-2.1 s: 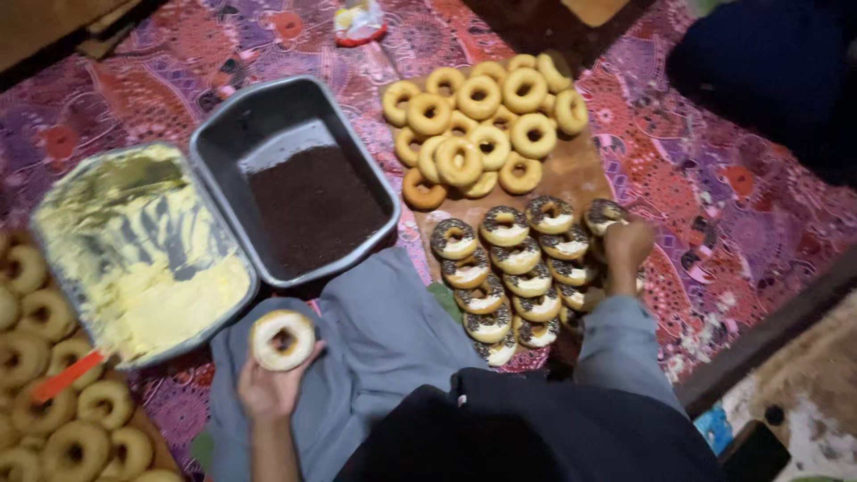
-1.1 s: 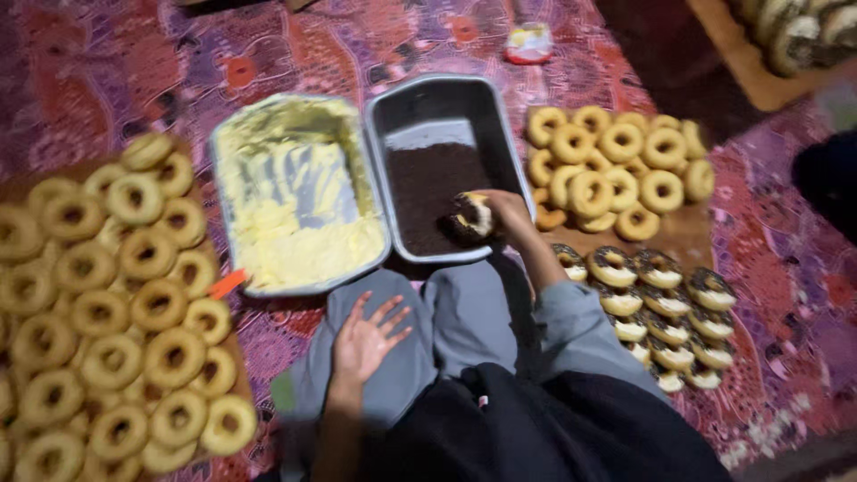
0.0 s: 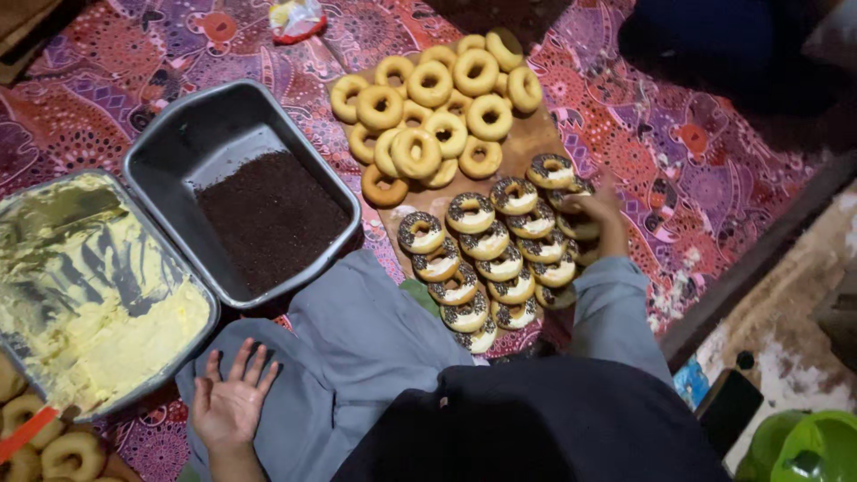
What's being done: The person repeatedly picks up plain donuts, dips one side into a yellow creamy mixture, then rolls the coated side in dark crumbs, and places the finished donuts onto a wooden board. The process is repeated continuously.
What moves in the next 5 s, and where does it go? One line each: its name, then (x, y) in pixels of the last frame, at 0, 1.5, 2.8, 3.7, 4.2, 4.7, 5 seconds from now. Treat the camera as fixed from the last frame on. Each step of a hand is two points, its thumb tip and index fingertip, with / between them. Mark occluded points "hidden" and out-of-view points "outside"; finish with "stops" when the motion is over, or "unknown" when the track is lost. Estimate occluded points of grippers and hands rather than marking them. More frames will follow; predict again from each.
wooden board of plain and finished donuts: (471, 190) (476, 188) (475, 172) (471, 181) (466, 184) (469, 177) (469, 177)
golden ring donut: (525, 88) (525, 88) (525, 88) (525, 88) (525, 88) (489, 70) (456, 103)
golden ring donut: (489, 116) (489, 116) (489, 116) (489, 116) (489, 116) (491, 44) (448, 76)
left hand: (197, 380)/(215, 354) (223, 389)/(231, 370) (381, 258)/(379, 241) (375, 225)/(378, 225) (383, 236)/(371, 238) (397, 264)/(377, 254) (395, 262)/(394, 251)
right hand: (566, 197)/(599, 166) (426, 297)/(428, 289) (557, 232)/(551, 236) (563, 294)/(559, 290) (591, 175)/(588, 177) (490, 66)/(516, 70) (455, 92)/(481, 74)

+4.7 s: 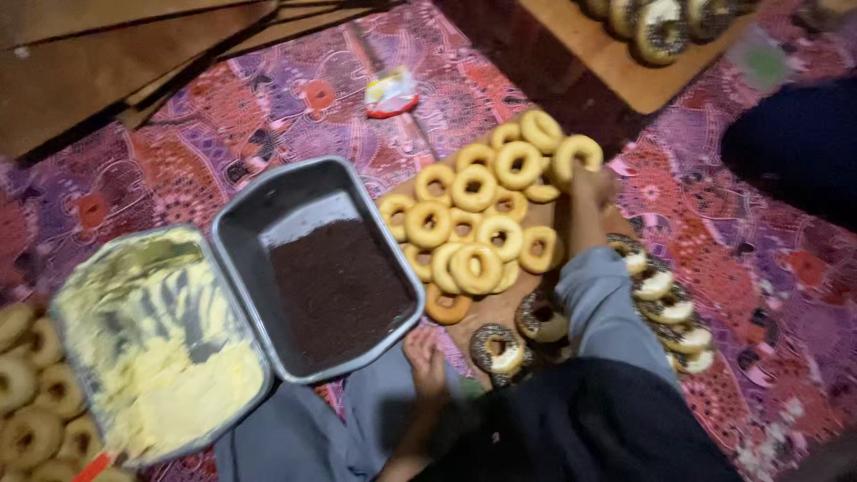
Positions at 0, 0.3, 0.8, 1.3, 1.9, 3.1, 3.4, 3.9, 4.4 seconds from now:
golden ring donut: (572, 171) (525, 212) (263, 393) (98, 427) (106, 442) (219, 424) (285, 275) (373, 290) (599, 225)
golden ring donut: (578, 157) (528, 194) (252, 471) outside outside (211, 433) (245, 428) (244, 429) (253, 418)
left hand: (437, 349)/(419, 332) (434, 358)/(436, 342) (256, 445)/(259, 435) outside/(173, 461) (139, 480)/(163, 439) (199, 424)/(230, 386) (221, 431)/(252, 399) (213, 440)/(247, 404) (205, 430)/(241, 410)
right hand: (573, 161)/(601, 167) (531, 189)/(561, 174) (309, 364)/(304, 334) (174, 391)/(158, 369) (165, 421)/(146, 403) (262, 436)/(235, 399) (289, 275)/(293, 250) (401, 280)/(384, 268) (621, 222)/(631, 209)

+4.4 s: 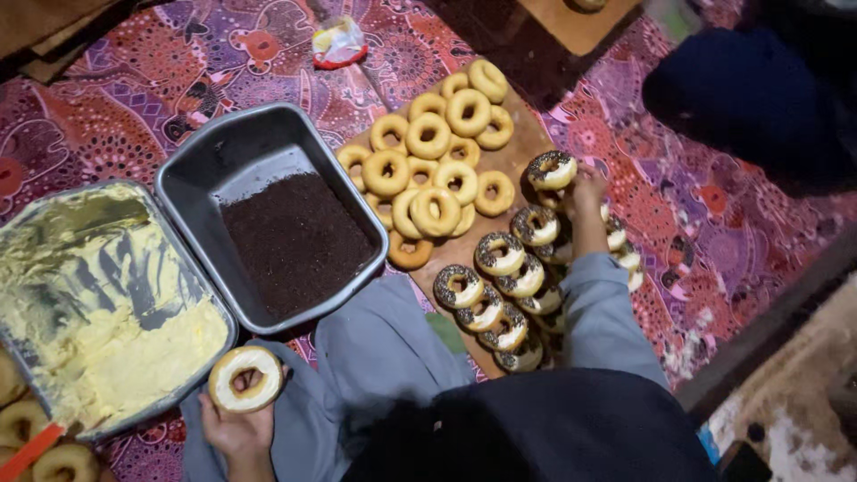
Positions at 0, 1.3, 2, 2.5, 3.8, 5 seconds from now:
golden ring donut: (246, 379) (314, 247) (530, 144) (529, 143) (523, 150) (515, 148)
pale ring donut: (455, 182) (455, 182) (455, 182) (455, 182) (455, 182) (428, 170)
left hand: (197, 397)/(233, 374) (198, 411)/(218, 384) (192, 400)/(221, 363) (190, 398)/(222, 361) (183, 401)/(217, 363) (204, 402)/(228, 365)
right hand: (570, 166)/(578, 154) (323, 231)/(308, 225) (546, 143)/(551, 133) (533, 182)/(564, 135) (508, 168)/(541, 115) (430, 159)/(458, 145)

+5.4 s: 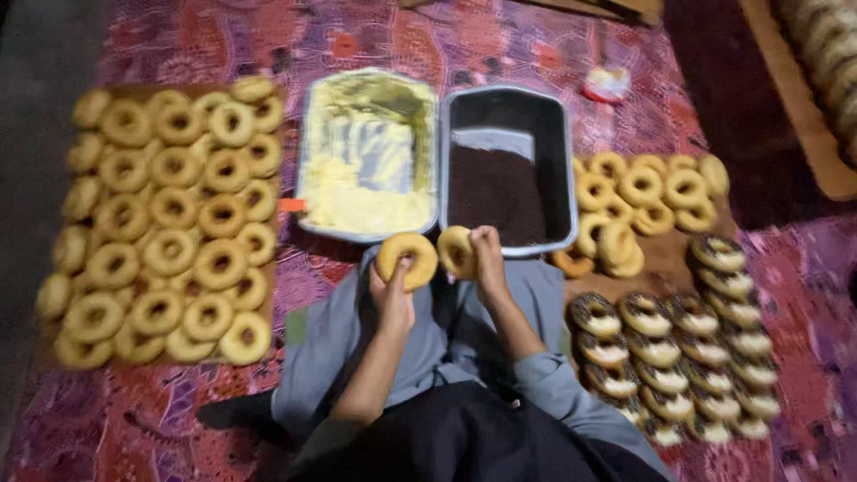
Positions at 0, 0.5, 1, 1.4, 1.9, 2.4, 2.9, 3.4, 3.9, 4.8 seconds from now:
pale ring donut: (458, 252) (341, 218) (334, 252) (342, 250) (404, 231) (487, 210) (613, 254) (681, 284) stops
golden ring donut: (406, 260) (338, 261) (339, 269) (345, 267) (388, 259) (409, 272) (393, 268) (402, 268) (475, 278) (632, 256)
left hand: (404, 260)/(392, 248) (299, 259)/(322, 247) (309, 259)/(333, 242) (318, 253)/(343, 240) (362, 250)/(385, 233) (383, 259)/(407, 247) (366, 256)/(392, 245) (382, 257)/(406, 247) (436, 264)/(449, 265) (379, 254)/(401, 246)
right hand: (460, 238)/(460, 240) (347, 234)/(342, 216) (350, 268)/(336, 249) (354, 275)/(344, 255) (398, 267)/(401, 233) (482, 216)/(483, 198) (644, 264)/(638, 251) (709, 302)/(711, 293) (498, 256)/(481, 249) (664, 262)/(662, 250)

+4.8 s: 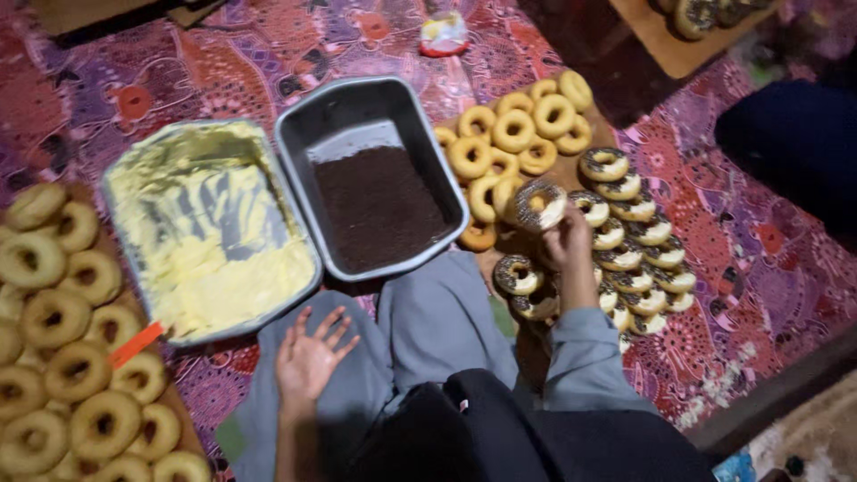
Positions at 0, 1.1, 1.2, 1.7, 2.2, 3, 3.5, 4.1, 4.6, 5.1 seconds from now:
golden ring donut: (538, 206) (571, 187) stops
darker orange-brown donut: (478, 234) (478, 234) (478, 234) (478, 234) (478, 234) (372, 355) (235, 271) (229, 343) (274, 304) (332, 260)
golden ring donut: (534, 210) (534, 210) (534, 210) (534, 206) (532, 194) (333, 341) (243, 353) (238, 354) (263, 340) (292, 322)
golden ring donut: (509, 197) (496, 185) (505, 152) (487, 142) stops
pale ring donut: (483, 198) (493, 196) (495, 162) (479, 157) stops
left hand: (287, 329)/(308, 309) (311, 320)/(331, 299) (312, 319)/(332, 299) (312, 320)/(331, 299) (314, 324)/(330, 305) (310, 330)/(330, 301) (206, 365)/(228, 339) (215, 352)/(233, 320) (227, 339)/(252, 308) (255, 325)/(280, 296)
right hand: (567, 204)/(561, 193) (497, 179)/(508, 162) (500, 158)/(512, 150) (535, 203)/(552, 209) (532, 192)/(540, 188) (370, 343)/(354, 317) (237, 292)/(224, 273) (252, 342)/(229, 330) (288, 344)/(269, 326) (349, 276)/(329, 249)

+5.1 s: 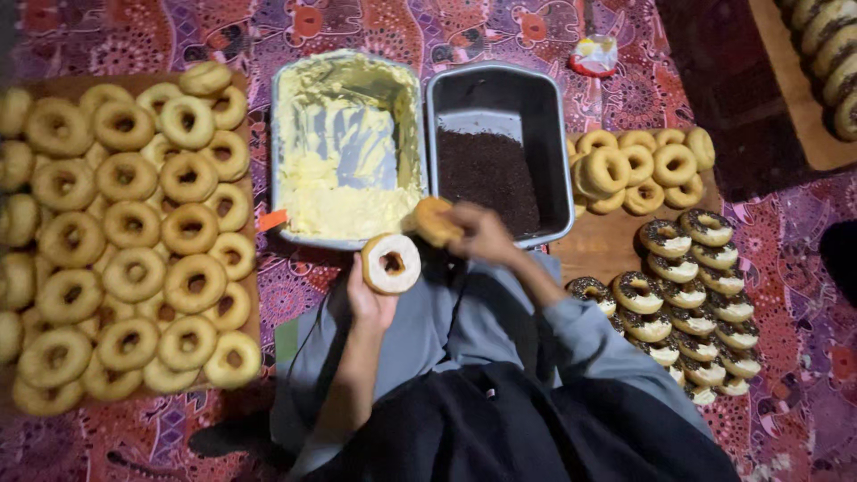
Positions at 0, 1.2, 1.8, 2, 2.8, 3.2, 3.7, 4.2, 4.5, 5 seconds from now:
darker orange-brown donut: (437, 222) (628, 263) stops
golden ring donut: (391, 264) (406, 273) (490, 189) (474, 200) (585, 258) (583, 263) stops
golden ring donut: (605, 169) (605, 169) (605, 169) (605, 169) (605, 169) (595, 162) (462, 264) (349, 211) (321, 255) (351, 217)
pale ring donut: (593, 179) (593, 179) (593, 179) (593, 179) (593, 179) (580, 172) (429, 296) (331, 288) (328, 282) (341, 277)
left hand: (354, 256)/(380, 238) (369, 264)/(401, 252) (376, 264)/(399, 257) (369, 263)/(393, 255) (367, 259)/(395, 250) (372, 259)/(400, 251) (400, 270)/(427, 250) (295, 289)/(316, 273) (304, 282)/(320, 262) (312, 281)/(328, 266)
right hand: (450, 241)/(442, 210) (654, 273)/(658, 268) (485, 186)/(485, 175) (467, 201)/(470, 191) (602, 269)/(608, 265) (595, 162)/(607, 170) (466, 263)/(466, 242) (352, 217)/(345, 200) (344, 271)/(333, 252) (344, 244)/(344, 229)

